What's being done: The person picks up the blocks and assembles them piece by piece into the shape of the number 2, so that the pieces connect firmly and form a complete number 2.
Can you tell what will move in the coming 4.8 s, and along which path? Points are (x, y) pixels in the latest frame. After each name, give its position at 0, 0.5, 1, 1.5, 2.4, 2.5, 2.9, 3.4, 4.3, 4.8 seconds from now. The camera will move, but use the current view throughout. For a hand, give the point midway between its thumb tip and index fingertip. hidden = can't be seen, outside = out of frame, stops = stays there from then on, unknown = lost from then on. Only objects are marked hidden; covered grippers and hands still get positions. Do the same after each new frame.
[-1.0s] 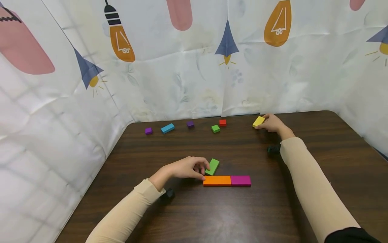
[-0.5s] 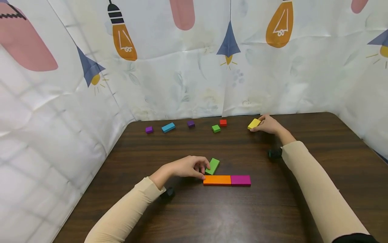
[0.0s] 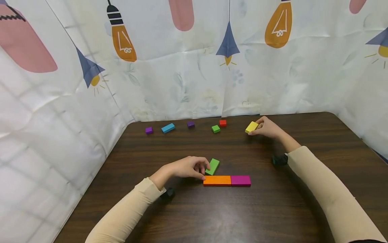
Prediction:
yellow rectangular block: (252, 128) (247, 132) (240, 139) (234, 145) (223, 152) (223, 152) (222, 151) stops
right hand: (249, 128) (245, 133) (238, 140) (231, 146) (220, 153) (220, 153) (218, 151) (215, 152) stops

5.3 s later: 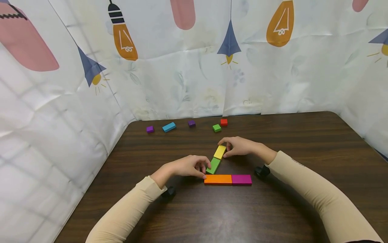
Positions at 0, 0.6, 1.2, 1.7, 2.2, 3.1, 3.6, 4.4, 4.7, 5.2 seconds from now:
right hand: (216, 152) (216, 153) (217, 150) (218, 138) (217, 129) (214, 127) (213, 128) (217, 130) (218, 131) (219, 134)

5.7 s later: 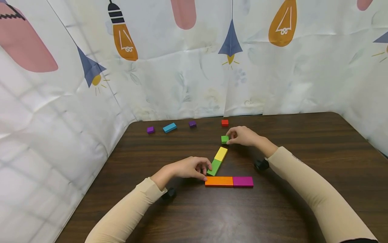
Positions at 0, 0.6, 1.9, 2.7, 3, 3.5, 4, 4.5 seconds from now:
right hand: (222, 140) (222, 144) (221, 146) (222, 145) (222, 145) (226, 138) (227, 128) (228, 125)

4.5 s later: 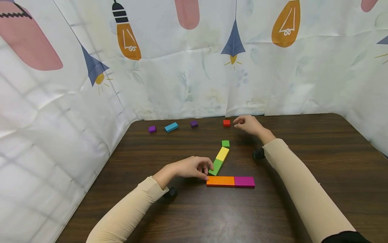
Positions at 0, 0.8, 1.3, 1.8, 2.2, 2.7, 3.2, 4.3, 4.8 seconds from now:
small red square block: (227, 123) (227, 123) (226, 123) (227, 122) (227, 122) (226, 126) (225, 130) (225, 135) (224, 136)
right hand: (229, 125) (225, 123) (224, 123) (224, 123) (225, 123) (224, 127) (223, 130) (222, 136) (221, 136)

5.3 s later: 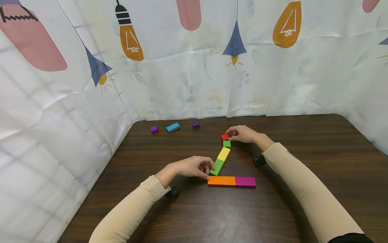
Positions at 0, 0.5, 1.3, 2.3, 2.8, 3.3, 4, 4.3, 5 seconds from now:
left hand: (206, 177) (206, 177) (206, 177) (188, 143) (187, 135) (187, 128) (187, 124) (188, 124) (191, 122)
right hand: (222, 137) (222, 137) (222, 136) (226, 143) (225, 155) (224, 169) stops

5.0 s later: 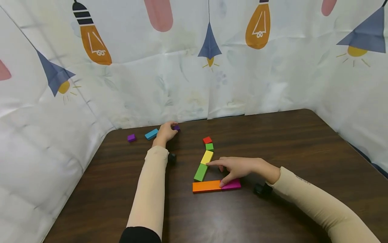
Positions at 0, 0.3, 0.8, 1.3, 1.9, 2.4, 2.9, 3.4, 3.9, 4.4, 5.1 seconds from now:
small dark purple block: (177, 129) (177, 128) (177, 127) (180, 128) (187, 130) (191, 131) (195, 133) (197, 136) stops
left hand: (170, 127) (170, 127) (171, 126) (174, 127) (182, 130) (185, 131) (189, 133) (191, 135) (193, 137) stops

